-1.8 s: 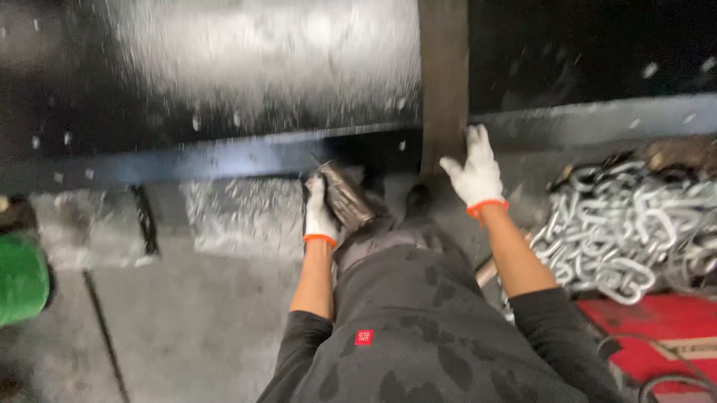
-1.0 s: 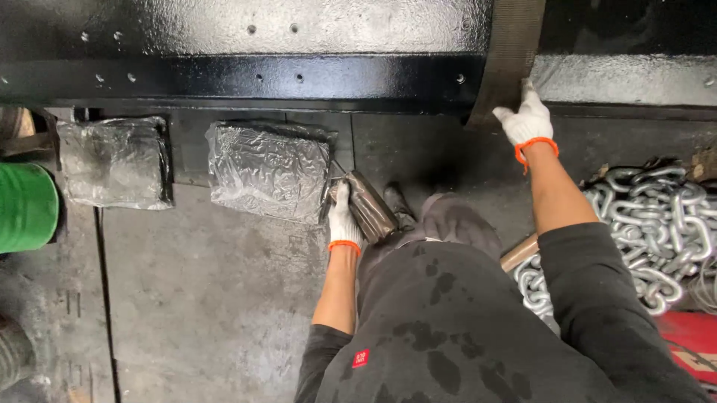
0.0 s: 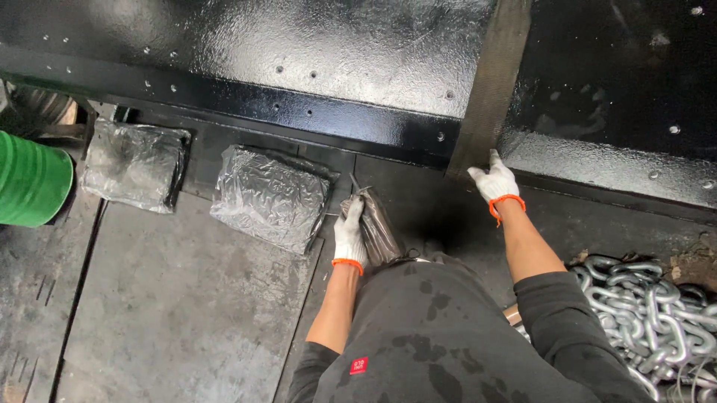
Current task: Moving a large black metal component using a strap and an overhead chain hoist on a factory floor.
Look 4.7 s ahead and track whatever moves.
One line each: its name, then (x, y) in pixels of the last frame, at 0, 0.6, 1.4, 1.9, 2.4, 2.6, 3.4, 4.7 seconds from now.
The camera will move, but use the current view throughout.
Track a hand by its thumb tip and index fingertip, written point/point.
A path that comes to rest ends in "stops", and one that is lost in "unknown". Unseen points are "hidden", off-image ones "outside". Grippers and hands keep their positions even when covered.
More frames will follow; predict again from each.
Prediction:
large black metal component: (381, 67) (385, 59) (385, 61) outside (441, 18) (418, 15) (388, 47) (391, 42)
plastic-wrapped hoist remote control: (376, 227) (377, 224) (371, 221) (364, 210) (368, 214) (371, 213) (363, 215) (357, 200)
left hand: (359, 200)/(363, 198) (360, 195)/(366, 195) (352, 194)/(356, 191) (349, 179)/(360, 179) (349, 181)/(360, 183) (350, 182)/(358, 182) (343, 188)/(351, 189) (340, 171)/(345, 177)
right hand: (471, 170)/(495, 149) (471, 169)/(496, 147) (475, 159)/(496, 135) (468, 165)/(494, 131) (470, 164)/(497, 129) (469, 164)/(495, 128) (467, 163)/(497, 121) (470, 159)/(501, 120)

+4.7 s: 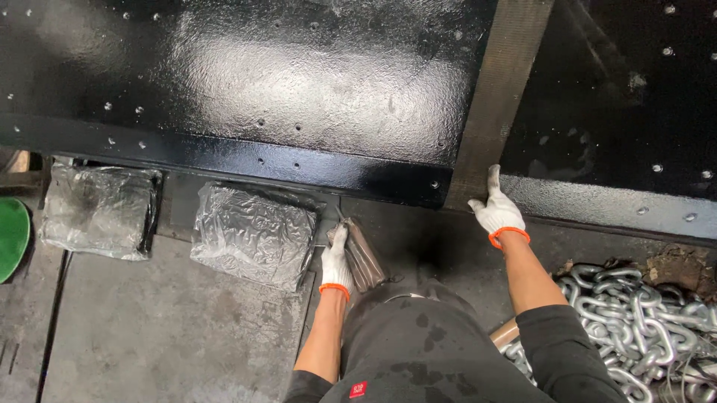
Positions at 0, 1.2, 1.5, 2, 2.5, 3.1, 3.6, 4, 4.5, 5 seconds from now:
large black metal component: (381, 90) (472, 29) (492, 21) (467, 20) (419, 62) (382, 84) (380, 96) (436, 91) (411, 101) (398, 134)
plastic-wrapped hoist remote control: (361, 254) (331, 192) (331, 196) (334, 195) (342, 202) (350, 200) (355, 200) (344, 204) (321, 167) (298, 137)
left hand: (341, 228)/(344, 228) (319, 165)/(322, 163) (319, 167)/(323, 170) (323, 167)/(323, 168) (335, 174)/(332, 171) (350, 176)/(342, 172) (357, 179)/(350, 169) (346, 175)/(327, 155) (316, 135)/(314, 124) (289, 110)/(281, 106)
right hand: (471, 203)/(498, 163) (498, 230)/(517, 199) (503, 235)/(519, 202) (499, 234)/(519, 202) (495, 232)/(523, 201) (504, 232)/(540, 200) (512, 231)/(554, 201) (530, 229)/(573, 200) (498, 196)/(573, 179) (506, 200)/(579, 193)

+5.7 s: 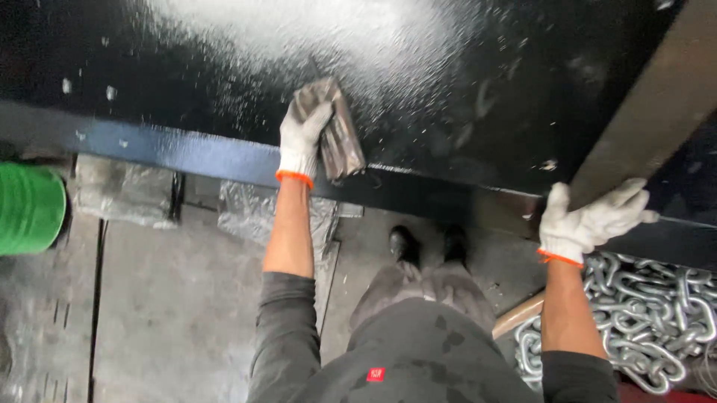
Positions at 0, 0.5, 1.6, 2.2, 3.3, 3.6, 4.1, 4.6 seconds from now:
large black metal component: (392, 90) (433, 56) (426, 101) (431, 128) (454, 144) (452, 146) (453, 130) (455, 135)
plastic-wrapped hoist remote control: (334, 128) (338, 134) (374, 139) (410, 165) stops
left hand: (326, 107)/(315, 92) (331, 113)/(322, 104) (371, 122)/(362, 110) (414, 148)/(398, 137) (410, 148)/(394, 139) (409, 147)/(397, 138) stops
right hand: (560, 194)/(641, 191) (536, 188)/(610, 184) (527, 185)/(589, 185) (521, 242)/(558, 246) (537, 253)/(551, 255) (547, 251)/(559, 255) (546, 249)/(553, 252) (550, 246)/(557, 252)

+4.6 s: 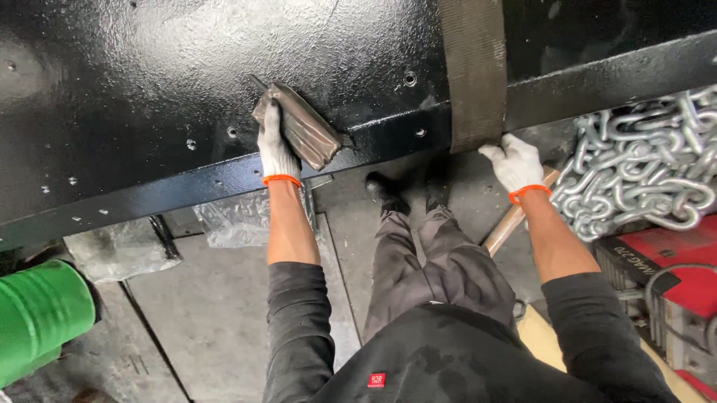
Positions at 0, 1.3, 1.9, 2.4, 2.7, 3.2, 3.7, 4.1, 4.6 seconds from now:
large black metal component: (325, 73) (283, 24) (282, 23) (281, 19) (281, 12) (296, 3) outside outside outside
plastic-wrapped hoist remote control: (300, 127) (301, 131) (301, 131) (300, 132) (296, 133) (296, 136) (292, 135) (280, 132) (265, 135)
left hand: (273, 108)/(274, 102) (271, 103)/(278, 100) (271, 104)/(278, 102) (271, 105)/(277, 101) (268, 107)/(274, 103) (267, 108)/(272, 103) (265, 108)/(267, 101) (250, 104)/(252, 96) (223, 105)/(233, 91)
right hand: (485, 146)/(498, 148) (437, 72)/(476, 29) (437, 66)/(478, 21) (433, 60)/(478, 16) (429, 59)/(479, 14) (429, 62)/(473, 18) (428, 56)/(483, 4) (424, 51)/outside (428, 34)/outside

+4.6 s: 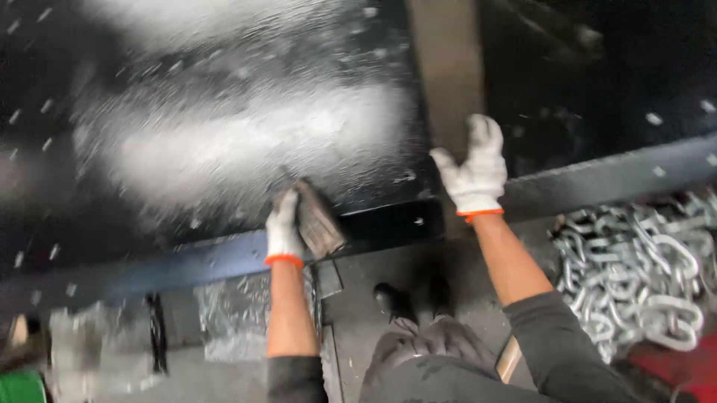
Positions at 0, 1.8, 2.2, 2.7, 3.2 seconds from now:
large black metal component: (336, 118) (122, 270) (17, 286) outside hidden
plastic-wrapped hoist remote control: (314, 218) outside outside outside outside
left hand: (291, 194)/(295, 188) outside outside outside outside
right hand: (433, 154)/(473, 117) (126, 264)/(118, 233) (57, 290)/(43, 262) outside unknown

